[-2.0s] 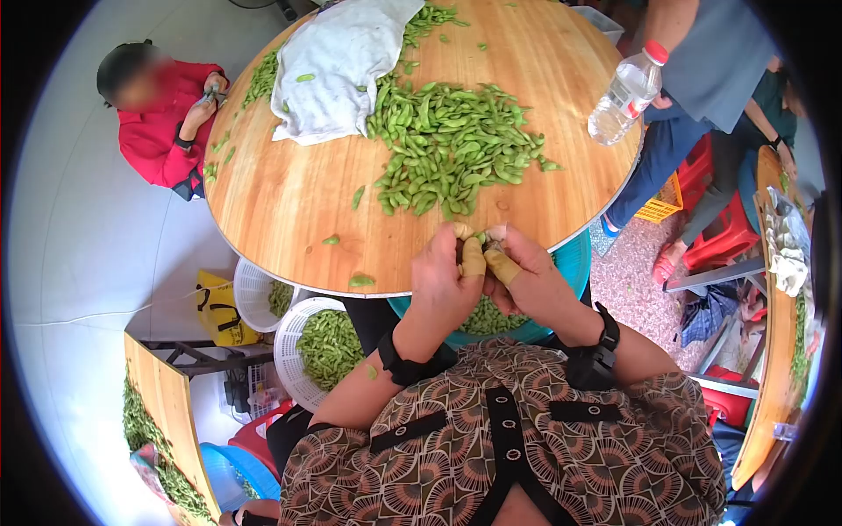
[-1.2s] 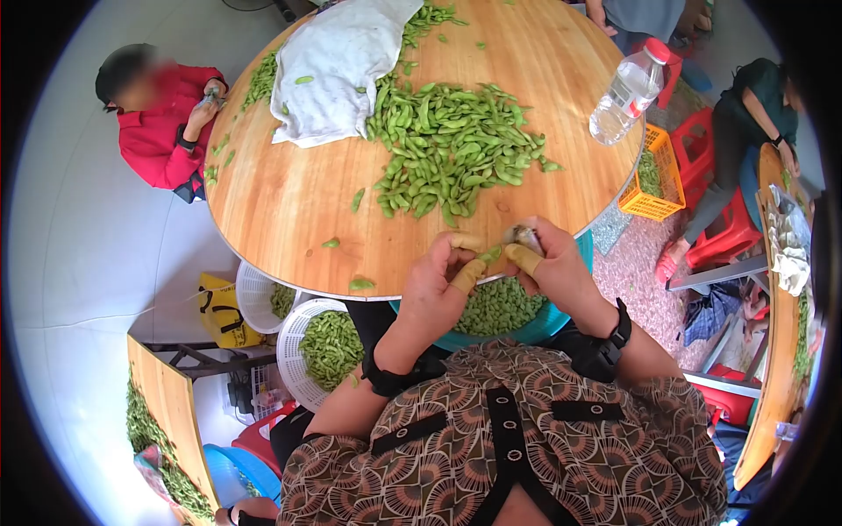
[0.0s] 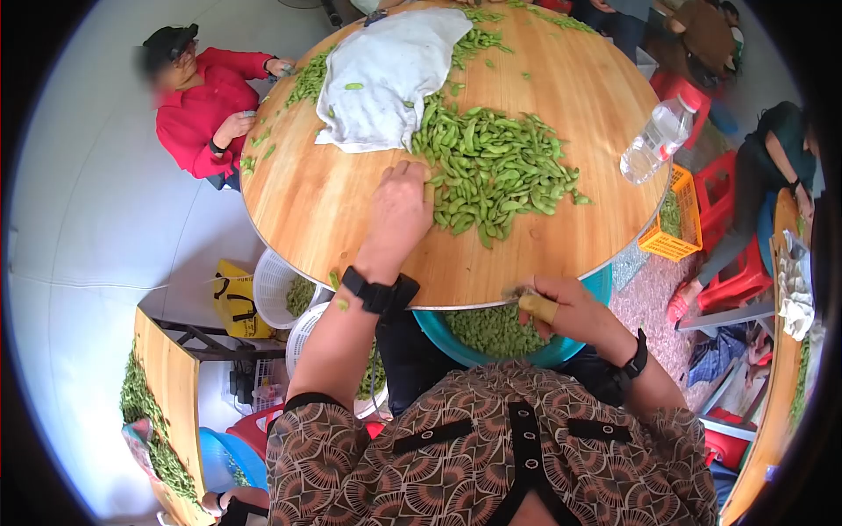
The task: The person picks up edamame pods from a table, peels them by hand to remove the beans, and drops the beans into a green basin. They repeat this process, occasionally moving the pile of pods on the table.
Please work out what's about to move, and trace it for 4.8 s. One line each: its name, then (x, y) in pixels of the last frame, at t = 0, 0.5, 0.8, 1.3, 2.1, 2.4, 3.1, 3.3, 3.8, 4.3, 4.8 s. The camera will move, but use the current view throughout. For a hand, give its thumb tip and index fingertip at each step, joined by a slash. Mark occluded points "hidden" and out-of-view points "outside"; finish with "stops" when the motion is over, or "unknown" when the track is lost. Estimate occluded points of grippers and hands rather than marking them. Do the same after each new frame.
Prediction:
small metal peeling blade: (522, 293) (525, 258) (529, 262) (544, 260) (551, 303) (548, 306) (535, 281) (531, 279) (526, 308) (521, 274) (538, 265)
green edamame pod: hidden (504, 256) (517, 254) (523, 252) (520, 271) (521, 266) (522, 283) (521, 285) hidden hidden hidden
green edamame pod: hidden hidden hidden hidden hidden hidden hidden hidden hidden (488, 230) (510, 257)
left hand: (426, 186)/(425, 175) (505, 275)/(506, 260) (512, 269)/(513, 253) (504, 257)/(511, 246) (508, 282)/(516, 262) (508, 277)/(514, 264) (514, 296)/(521, 285) (515, 304)/(520, 292) (449, 205)/(453, 199) (489, 234)/(492, 219) (504, 270)/(514, 255)
right hand: (522, 305)/(511, 305) (519, 264)/(505, 263) (520, 269)/(506, 264) (539, 269)/(528, 255) (537, 274)/(519, 277) (533, 276)/(517, 269) (532, 295)/(535, 276) (533, 295)/(529, 281) (524, 323)/(521, 316) (523, 280)/(510, 278) (533, 270)/(520, 271)

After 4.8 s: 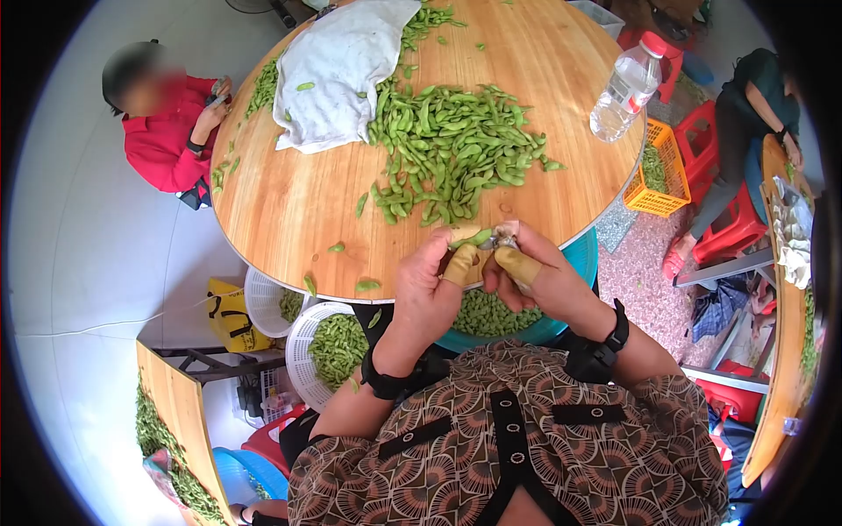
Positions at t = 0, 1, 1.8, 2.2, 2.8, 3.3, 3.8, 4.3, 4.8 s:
small metal peeling blade: (505, 242) (521, 283) (515, 257) (520, 257) (501, 286) (493, 259) (497, 225) (501, 230) (516, 263)
green edamame pod: (474, 238) (486, 257) (494, 258) (492, 265) hidden hidden hidden hidden hidden
green edamame pod: hidden hidden hidden hidden hidden hidden (452, 209) (479, 225) (485, 248)
left hand: (470, 253)/(478, 235) (472, 269)/(487, 248) (485, 270)/(489, 259) (480, 277)/(482, 270) (400, 242)/(406, 228) (413, 202)/(418, 191) (434, 230)/(444, 210) (468, 238)/(475, 215) (471, 256)/(483, 242)
right hand: (500, 249)/(487, 251) (502, 259)/(483, 262) (504, 264)/(508, 249) (504, 273)/(507, 254) (500, 306)/(498, 303) (501, 275)/(481, 266) (496, 236)/(486, 241) (497, 238)/(480, 228) (503, 254)/(487, 248)

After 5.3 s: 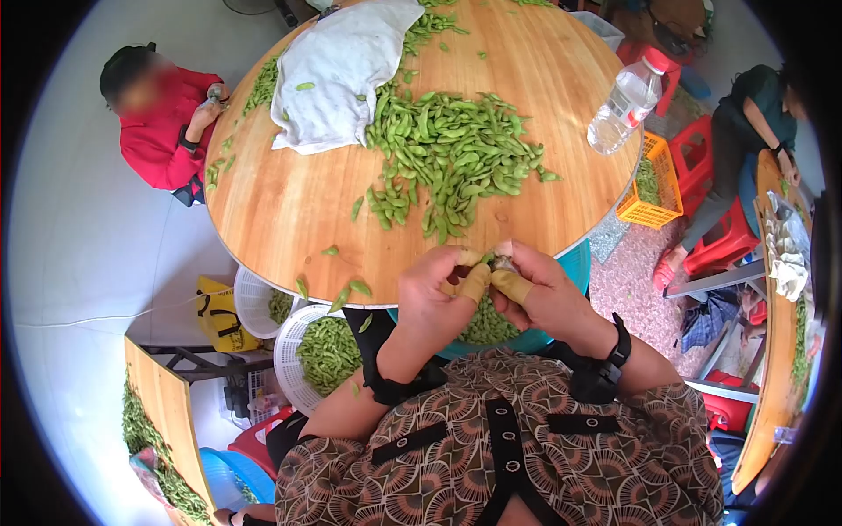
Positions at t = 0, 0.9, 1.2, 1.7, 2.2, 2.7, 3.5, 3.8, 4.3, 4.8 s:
small metal peeling blade: (504, 264) (516, 260) (519, 271) (527, 267) (531, 267) (525, 258) (509, 290) (503, 275) (495, 255) (513, 287)
green edamame pod: (485, 259) (495, 258) (495, 268) (494, 279) (503, 283) (493, 284) hidden hidden hidden hidden
green edamame pod: hidden hidden hidden hidden hidden hidden hidden (426, 214) (471, 248) (480, 268)
left hand: (481, 268)/(482, 263) (482, 266)/(488, 264) (494, 273)/(497, 267) (501, 287)/(499, 264) (495, 288)/(499, 277) (494, 292)/(494, 289) (419, 229)/(421, 213) (435, 229)/(429, 213) (460, 255)/(468, 234) (467, 274)/(480, 258)
right hand: (498, 278)/(490, 277) (495, 279)/(501, 264) (506, 282)/(508, 269) (515, 284)/(509, 274) (520, 287)/(521, 271) (505, 289)/(498, 279) (508, 310)/(505, 301) (504, 284)/(500, 289) (491, 269)/(475, 255) (497, 277)/(474, 266)

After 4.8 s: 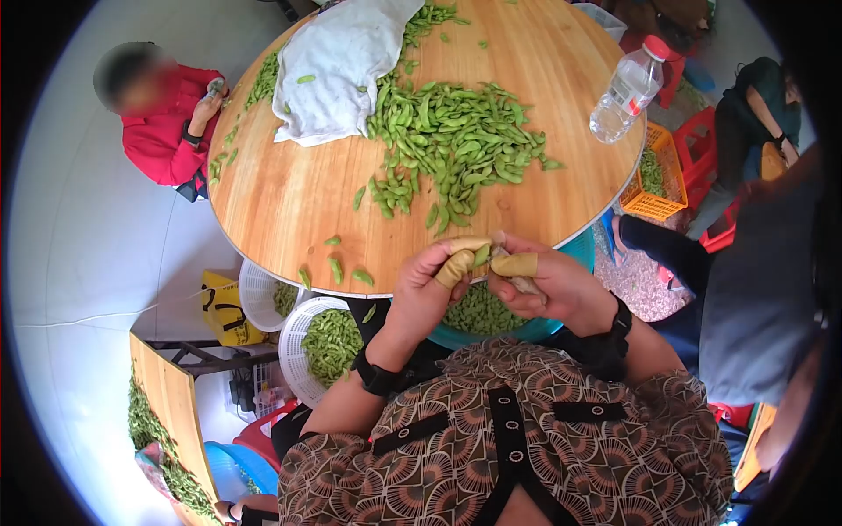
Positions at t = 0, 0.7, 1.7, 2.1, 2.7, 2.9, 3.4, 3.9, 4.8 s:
small metal peeling blade: (514, 274) (506, 248) (519, 259) (568, 299) (521, 283) (512, 280) (495, 275) (463, 248) (468, 264)
green edamame pod: (482, 255) (481, 257) (494, 285) (523, 371) hidden hidden hidden hidden hidden
green edamame pod: hidden hidden hidden hidden hidden hidden (404, 208) (444, 238) (445, 253)
left hand: (468, 261)/(481, 245) (478, 268)/(474, 253) (479, 303)/(477, 294) (469, 301)/(451, 271) (325, 273)/(279, 256) (367, 228)/(360, 204) (402, 223)/(400, 212) (433, 258)/(438, 232) (429, 289)/(429, 268)
right hand: (499, 264)/(475, 253) (493, 261)/(488, 256) (502, 283)/(501, 285) (551, 356)/(532, 336) outside outside (493, 287)/(483, 287) (464, 261)/(449, 244) (458, 265)/(449, 264)

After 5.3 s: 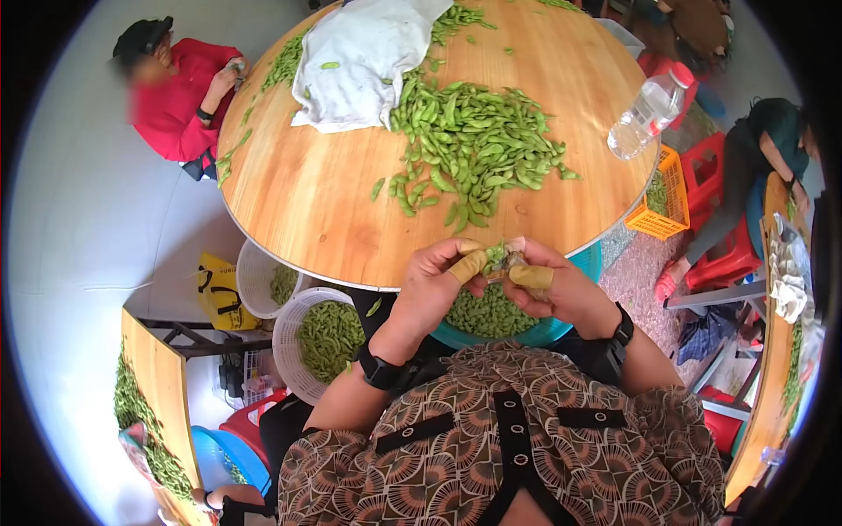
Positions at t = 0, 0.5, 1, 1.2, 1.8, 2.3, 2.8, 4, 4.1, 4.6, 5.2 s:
small metal peeling blade: (518, 266) (524, 254) (525, 252) (528, 247) (525, 259) (522, 256) (515, 269) (519, 274) (526, 283) (520, 269) (517, 263)
green edamame pod: (495, 255) (502, 248) (500, 257) (508, 270) (509, 287) (502, 266) hidden hidden hidden hidden hidden
left hand: (480, 256)/(488, 256) (490, 260)/(496, 252) (498, 260)/(499, 249) (506, 283)/(507, 274) (502, 296)/(507, 286) (488, 284)/(488, 273) (427, 252)/(430, 241) (474, 284)/(482, 269) (479, 287)/(484, 276) (503, 268)/(498, 262) (494, 280)/(492, 267)
right hand: (514, 272)/(498, 265) (499, 269)/(501, 255) (515, 265)/(516, 246) (514, 267)/(513, 259) (511, 277)/(503, 270) (504, 277)/(504, 273) (517, 277)/(511, 279) (512, 289)/(509, 282) (515, 287)/(508, 295) (518, 281)/(508, 271) (514, 278)/(506, 274)

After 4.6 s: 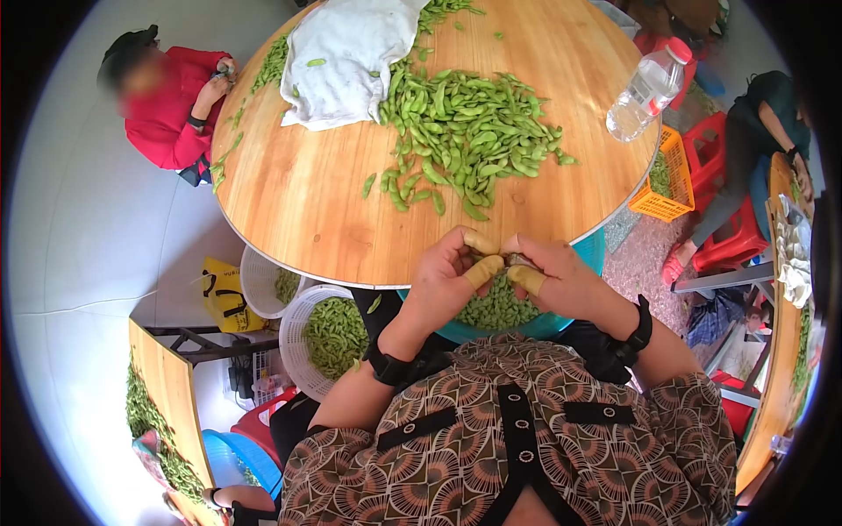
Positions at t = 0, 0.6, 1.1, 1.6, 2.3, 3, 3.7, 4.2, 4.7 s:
small metal peeling blade: (517, 262) (514, 256) (511, 254) (524, 252) (530, 251) (534, 247) (518, 246) (511, 238) (518, 238)
green edamame pod: (497, 262) (482, 263) (487, 254) (492, 256) (502, 259) (424, 286) hidden hidden hidden
left hand: (498, 262)/(494, 256) (492, 274)/(488, 261) (480, 259)/(482, 246) (477, 270)/(476, 257) (487, 275)/(487, 274) (421, 299)/(417, 286) (472, 218)/(479, 208) (466, 250)/(473, 229) (482, 241)/(494, 212)
right hand: (515, 275)/(505, 264) (512, 272)/(503, 267) (511, 266)/(505, 247) (514, 263)/(508, 257) (506, 256)/(503, 254) (532, 259)/(529, 248) (528, 247)/(509, 255) (511, 244)/(495, 239) (516, 247)/(499, 233)

